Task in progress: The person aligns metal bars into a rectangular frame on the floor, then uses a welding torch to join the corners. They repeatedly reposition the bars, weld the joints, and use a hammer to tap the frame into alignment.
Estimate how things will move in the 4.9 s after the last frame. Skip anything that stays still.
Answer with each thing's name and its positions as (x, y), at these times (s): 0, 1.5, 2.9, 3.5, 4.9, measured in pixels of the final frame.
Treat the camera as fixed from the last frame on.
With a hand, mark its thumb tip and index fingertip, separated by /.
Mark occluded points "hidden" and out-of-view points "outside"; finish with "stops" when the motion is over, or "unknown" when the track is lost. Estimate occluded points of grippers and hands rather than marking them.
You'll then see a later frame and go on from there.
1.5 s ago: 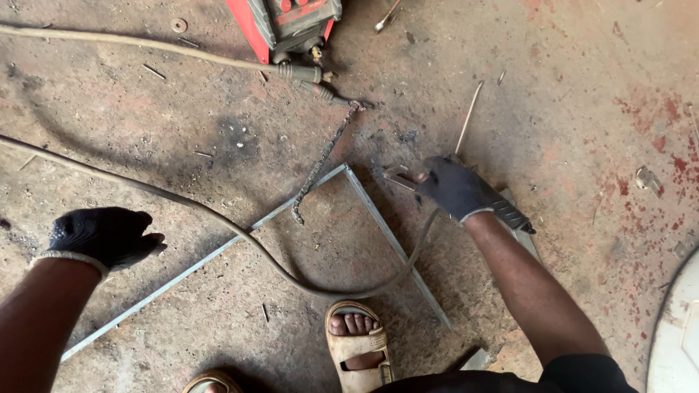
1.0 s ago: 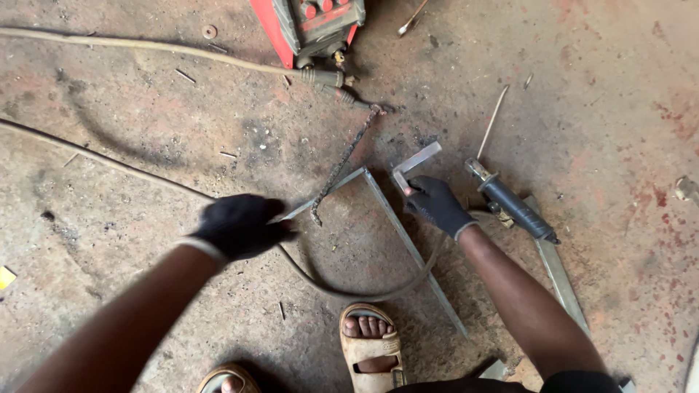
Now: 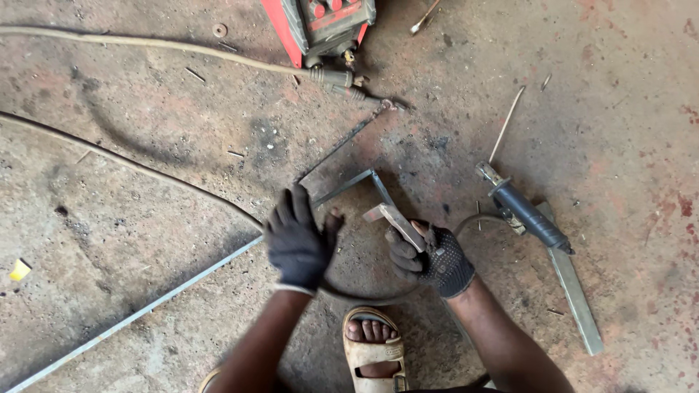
small metal try square: (393, 217) (371, 197) stops
short steel bar: (384, 194) (388, 210) stops
hooked rebar ground rod: (339, 145) (341, 162) stops
left hand: (339, 210)/(292, 179) (340, 212)/(342, 209) (349, 208)/(357, 208) (351, 210)/(358, 211) (358, 215)/(360, 214)
right hand: (416, 222)/(389, 237) (376, 219)/(395, 202) (376, 216)/(388, 209) stops

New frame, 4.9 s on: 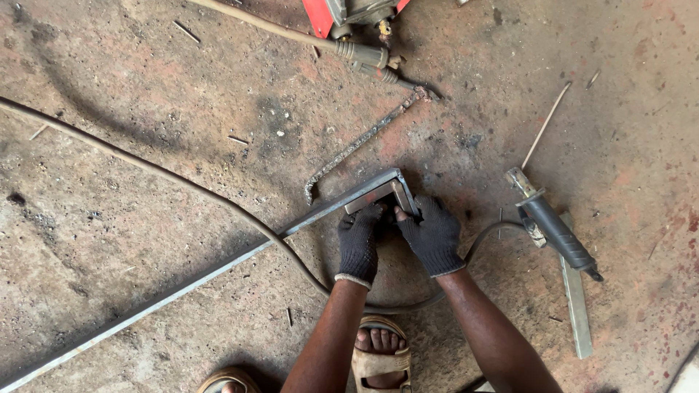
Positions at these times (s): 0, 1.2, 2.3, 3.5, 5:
small metal try square: (391, 189) (395, 188) (504, 283) hidden (405, 350)
short steel bar: (412, 202) (416, 202) (443, 263) (443, 263) (425, 267)
hooked rebar ground rod: (360, 141) (360, 141) (360, 141) (372, 157) (358, 159)
left hand: (375, 207)/(377, 204) (375, 205)/(380, 205) (508, 335)/(514, 309) (349, 230)/(331, 210) (424, 240)/(407, 243)
right hand: (397, 210)/(411, 204) (400, 211)/(412, 205) (505, 288)/(495, 291) outside (451, 340)/(452, 329)

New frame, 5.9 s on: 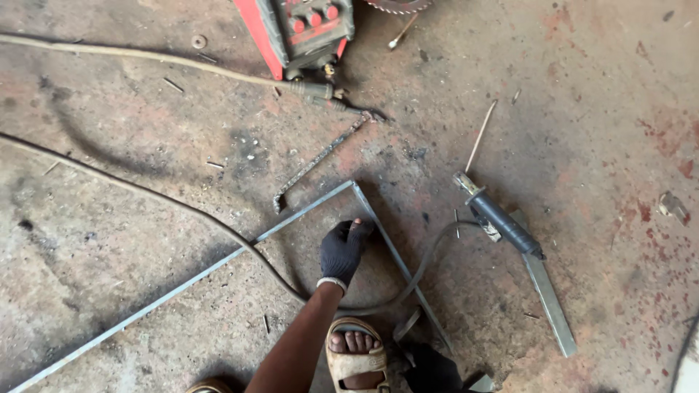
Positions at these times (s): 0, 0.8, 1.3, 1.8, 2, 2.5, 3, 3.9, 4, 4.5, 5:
small metal try square: (405, 327) (363, 210) (350, 206) stops
short steel bar: (402, 265) (365, 195) (380, 240) (385, 242) (384, 240) (392, 252) (397, 264) stops
left hand: (361, 219)/(365, 226) (332, 216)/(344, 211) (325, 210)/(331, 207) stops
right hand: (406, 352)/(412, 341) (379, 225)/(373, 229) (370, 244)/(387, 227) (378, 249)/(389, 234) (379, 248)/(389, 234) (394, 268)/(412, 250) (430, 332)/(438, 320) (434, 329)/(442, 328) stops

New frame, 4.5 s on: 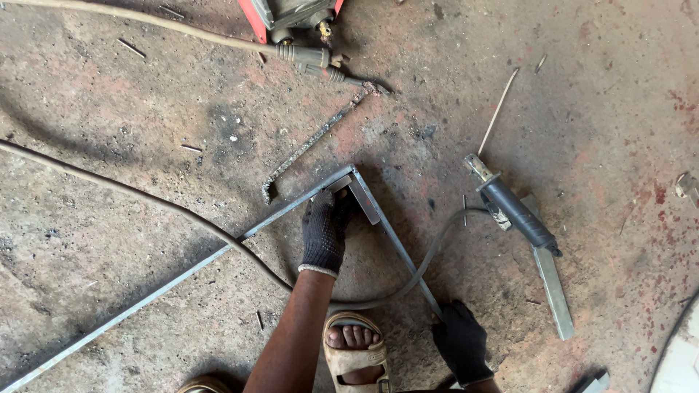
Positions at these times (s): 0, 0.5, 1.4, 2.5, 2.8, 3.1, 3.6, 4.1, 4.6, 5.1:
small metal try square: (356, 189) (355, 187) (355, 187) (408, 175) (411, 134) (406, 120) stops
long steel bar: (179, 278) (179, 278) (179, 278) (179, 278) (127, 279) (135, 274) (144, 264) (150, 275) stops
short steel bar: (400, 249) (400, 248) (402, 251) (385, 208) (385, 208) (384, 204) stops
left hand: (326, 193)/(329, 187) (325, 192)/(329, 186) (325, 192)/(330, 185) (337, 188)/(309, 166) (289, 186)/(260, 155) (285, 192)/(249, 150) (283, 188)/(255, 172) (284, 196)/(263, 184) (287, 191)/(264, 179) (287, 191)/(264, 181)
right hand: (435, 314)/(445, 317) (433, 314)/(442, 315) (435, 315)/(444, 316) (408, 205)/(404, 204) (409, 178)/(428, 160) (372, 212)/(389, 208) (376, 205)/(389, 208) stops

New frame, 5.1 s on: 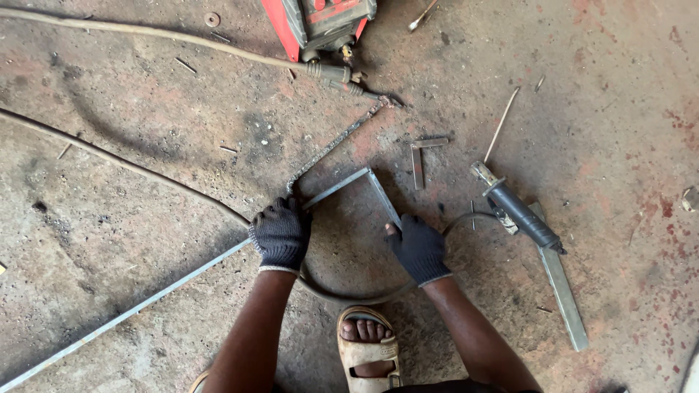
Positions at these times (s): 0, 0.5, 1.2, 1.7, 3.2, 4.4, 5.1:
short steel bar: (398, 223) (417, 256) (417, 256) (417, 256) (407, 249) (405, 253) (406, 257)
welding electrode holder with cable: (516, 210) (517, 207) (528, 252) (501, 263) (497, 244) stops
left hand: (311, 212)/(291, 204) (313, 210)/(293, 201) (316, 198)/(277, 178) (312, 187)/(296, 183) (314, 192)/(300, 180) (398, 223)/(385, 226) (397, 223)/(385, 229)
right hand: (389, 225)/(403, 228) (476, 203)/(517, 183) (514, 263)/(528, 241) (492, 275)/(503, 248) (406, 251)/(433, 227) (427, 308)/(433, 303) (426, 310)/(431, 306)

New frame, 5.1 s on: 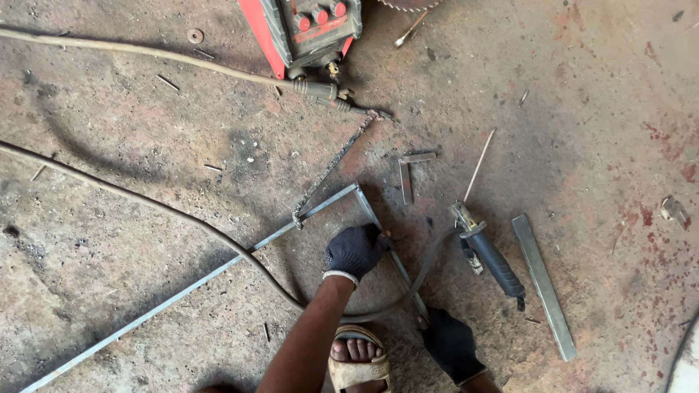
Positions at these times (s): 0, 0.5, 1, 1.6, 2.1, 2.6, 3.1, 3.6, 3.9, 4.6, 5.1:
long steel bar: (190, 288) (190, 288) (190, 288) (181, 294) (178, 294) (171, 296) stops
welding electrode holder with cable: (489, 257) (489, 257) (489, 257) (489, 257) (489, 257) (492, 244) (480, 295) (463, 290) (456, 288) (455, 297) (454, 294)
left hand: (391, 233)/(379, 239) (392, 233)/(378, 236) (345, 225)/(311, 207) (296, 234)/(278, 219) (302, 233)/(278, 220) (301, 230)/(279, 220) (296, 225)/(280, 218) (298, 228)/(280, 218) (296, 236)/(277, 218) (294, 224)/(278, 219) (296, 231)/(277, 223)
right hand: (420, 319)/(426, 314) (420, 317)/(426, 313) (421, 318)/(426, 314) (423, 317)/(431, 315) (428, 304)/(444, 289) (469, 242)/(499, 225) (470, 311)/(474, 292) (457, 303)/(453, 276) (451, 309)/(451, 277) (445, 314)/(447, 292) (443, 316)/(451, 291)

